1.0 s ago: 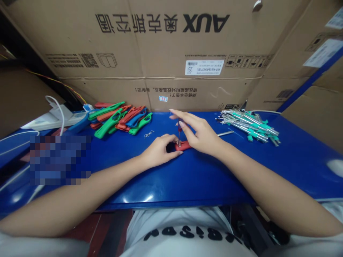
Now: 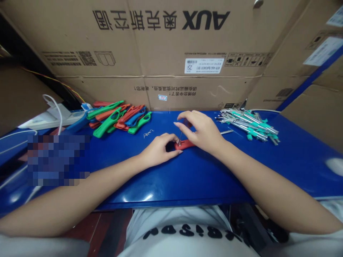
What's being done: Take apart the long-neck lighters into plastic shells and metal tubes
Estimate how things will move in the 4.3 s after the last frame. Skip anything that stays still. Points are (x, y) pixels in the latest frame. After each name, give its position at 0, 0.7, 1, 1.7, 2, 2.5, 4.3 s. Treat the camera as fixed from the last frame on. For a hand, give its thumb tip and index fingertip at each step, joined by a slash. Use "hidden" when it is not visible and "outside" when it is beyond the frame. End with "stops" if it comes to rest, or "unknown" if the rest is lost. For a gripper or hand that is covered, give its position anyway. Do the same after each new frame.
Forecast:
assembled red long-neck lighter: (186, 144) (186, 144) (185, 145) (186, 144) (186, 145) (183, 147) (182, 110)
left hand: (181, 151)/(179, 145) (181, 151)/(179, 145) (181, 151)/(179, 146) (181, 151)/(178, 146) (181, 151)/(179, 147) (182, 151)/(179, 146) (165, 114)/(168, 111)
right hand: (176, 125)/(175, 120) (174, 127)/(173, 124) (178, 125)/(166, 119) (176, 125)/(171, 121) (175, 127)/(172, 126) (171, 130)/(169, 129) (226, 123)/(230, 125)

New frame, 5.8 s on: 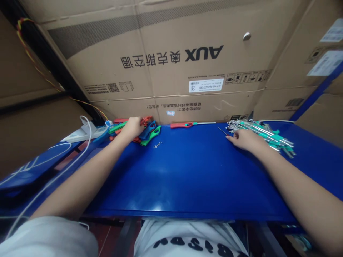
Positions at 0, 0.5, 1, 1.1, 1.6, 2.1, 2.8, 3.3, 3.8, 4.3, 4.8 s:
orange-red plastic shell half: (144, 123) (197, 153) (191, 150) (192, 148) (195, 144) (196, 148) (191, 145) stops
left hand: (144, 125)/(143, 124) (191, 161)/(199, 151) (190, 159)/(189, 143) (189, 159)/(189, 143) (188, 156)/(188, 142) (186, 150)/(191, 149) (189, 162)/(189, 157) (186, 159)/(186, 156) stops
right hand: (227, 137)/(234, 141) (199, 159)/(197, 153) (203, 154)/(207, 151) (203, 152)/(207, 149) (209, 140)/(211, 142) (210, 140)/(213, 143) (255, 133)/(257, 132) (256, 124)/(255, 122) (250, 127)/(254, 129) (256, 130)/(257, 129) (246, 124)/(246, 123)

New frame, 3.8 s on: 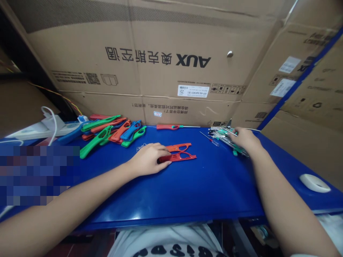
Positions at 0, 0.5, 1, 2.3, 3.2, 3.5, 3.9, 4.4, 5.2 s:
metal tube with green fitting: hidden hidden hidden (227, 128) (191, 146) (192, 152) (193, 152) (194, 154) (195, 155)
left hand: (169, 162)/(172, 158) (170, 162)/(171, 158) (169, 161)/(170, 158) (168, 160)/(170, 157) (170, 155)/(171, 142) (169, 150)/(169, 145) (168, 150)/(166, 145) (170, 158)/(176, 148) (170, 157)/(175, 153)
right hand: (228, 133)/(231, 135) (232, 137)/(234, 135) (225, 130)/(226, 129) (224, 130)/(226, 128) (193, 148)/(192, 148) (193, 153)/(189, 154) (193, 153)/(190, 155) (194, 155)/(194, 155) (191, 156)/(193, 156)

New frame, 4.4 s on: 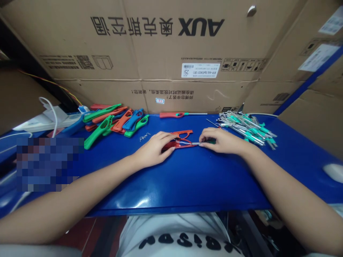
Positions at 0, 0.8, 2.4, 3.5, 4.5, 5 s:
red plastic shell half: (180, 144) (180, 146) (181, 150) (181, 155) stops
metal tube with green fitting: (200, 143) (201, 144) (200, 148) (198, 153) stops
left hand: (174, 148)/(180, 137) (174, 146)/(180, 142) (173, 153)/(180, 153) (179, 159)/(184, 157) stops
right hand: (200, 144)/(200, 144) (197, 145)/(200, 146) (199, 148)/(203, 150) (188, 148)/(192, 148) (196, 155)/(195, 157) (193, 155)/(193, 157)

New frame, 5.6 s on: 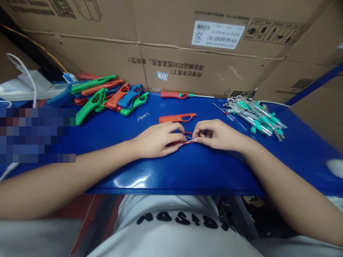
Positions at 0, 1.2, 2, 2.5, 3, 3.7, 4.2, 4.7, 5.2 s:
metal tube with green fitting: (203, 138) (206, 136) (208, 136) (208, 136) (208, 136) (209, 136) (208, 138) (207, 137) (217, 135)
right hand: (194, 140)/(195, 141) (195, 139)/(195, 144) (197, 146)/(191, 144) (197, 146)/(191, 143) (197, 147)/(190, 143) (197, 147)/(190, 145) (199, 145)/(193, 146) (200, 147)/(193, 146) (233, 109)/(233, 106)

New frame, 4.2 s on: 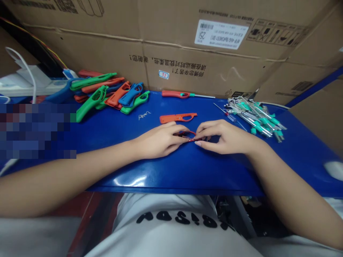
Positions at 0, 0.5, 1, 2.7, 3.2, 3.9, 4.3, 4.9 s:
metal tube with green fitting: (209, 138) (208, 137) (217, 135) stops
left hand: (182, 144)/(192, 143) (182, 144)/(192, 142) (182, 142)/(191, 140) (181, 141)/(189, 140) (180, 136)/(183, 136) (182, 142)/(186, 136) (181, 140)/(186, 135) (181, 140)/(187, 135)
right hand: (200, 145)/(194, 145) (200, 146)/(194, 146) (234, 110)/(233, 106) (262, 108)/(257, 104) (247, 106)/(243, 102) (242, 109)/(239, 106) (241, 109)/(238, 109) (245, 109)/(244, 109)

